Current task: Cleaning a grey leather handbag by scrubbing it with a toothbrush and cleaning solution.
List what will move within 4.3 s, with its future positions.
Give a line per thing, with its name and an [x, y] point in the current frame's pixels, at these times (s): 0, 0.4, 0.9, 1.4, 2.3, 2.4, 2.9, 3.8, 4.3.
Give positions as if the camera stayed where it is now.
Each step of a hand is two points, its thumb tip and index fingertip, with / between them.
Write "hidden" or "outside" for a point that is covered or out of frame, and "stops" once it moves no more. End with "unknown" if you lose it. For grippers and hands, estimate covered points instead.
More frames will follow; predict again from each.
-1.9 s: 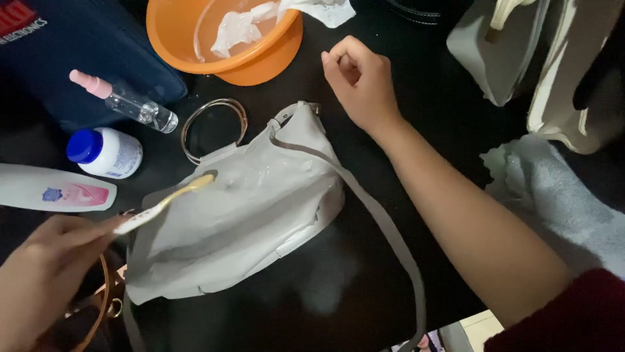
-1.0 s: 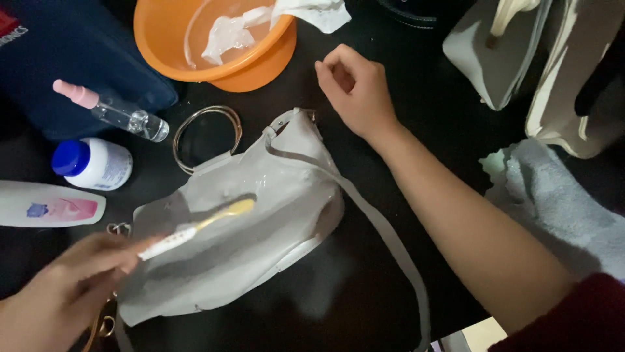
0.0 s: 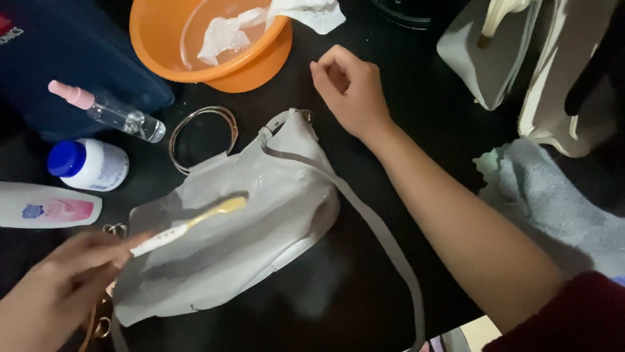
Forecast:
white and yellow toothbrush: [186, 226] [181, 219] [194, 221] [199, 213] [189, 247] [180, 224] [177, 259] hidden hidden
left hand: [120, 262]/[148, 232] [114, 259]/[144, 227] [129, 263]/[149, 251] [130, 252]/[150, 250] [111, 281]/[136, 264] [116, 268]/[136, 250] [103, 319]/[134, 266] unknown

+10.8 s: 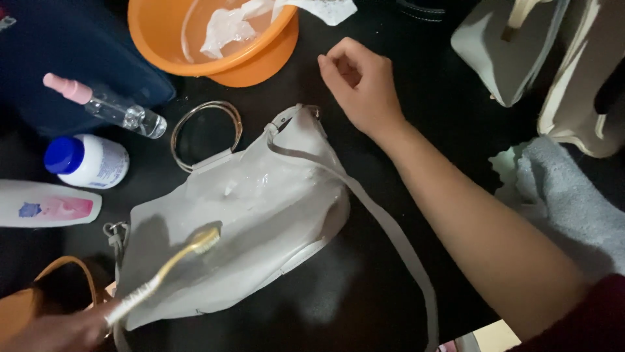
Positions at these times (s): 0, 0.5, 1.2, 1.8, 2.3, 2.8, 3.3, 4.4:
white and yellow toothbrush: hidden [181, 275] [181, 254] [193, 247] [195, 223] [165, 238] [177, 220] [94, 257]

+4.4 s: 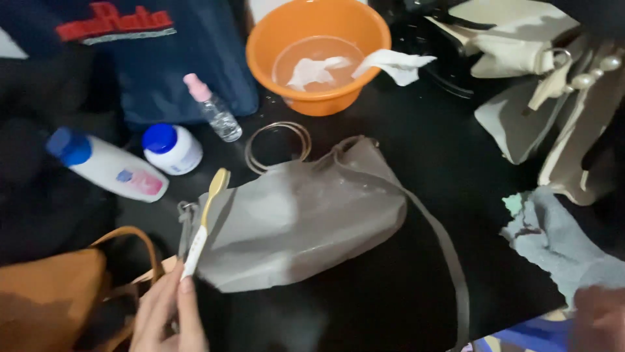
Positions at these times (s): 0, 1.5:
white and yellow toothbrush: [203, 228] [403, 185]
left hand: [188, 282]/[183, 267] [175, 331]/[164, 305]

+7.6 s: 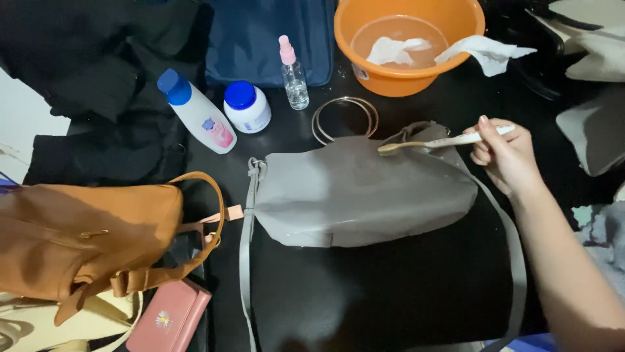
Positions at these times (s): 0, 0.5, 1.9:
white and yellow toothbrush: [444, 142] [451, 147] [388, 165]
right hand: [479, 118]/[464, 135] [477, 121]/[472, 137] [415, 155]/[403, 152]

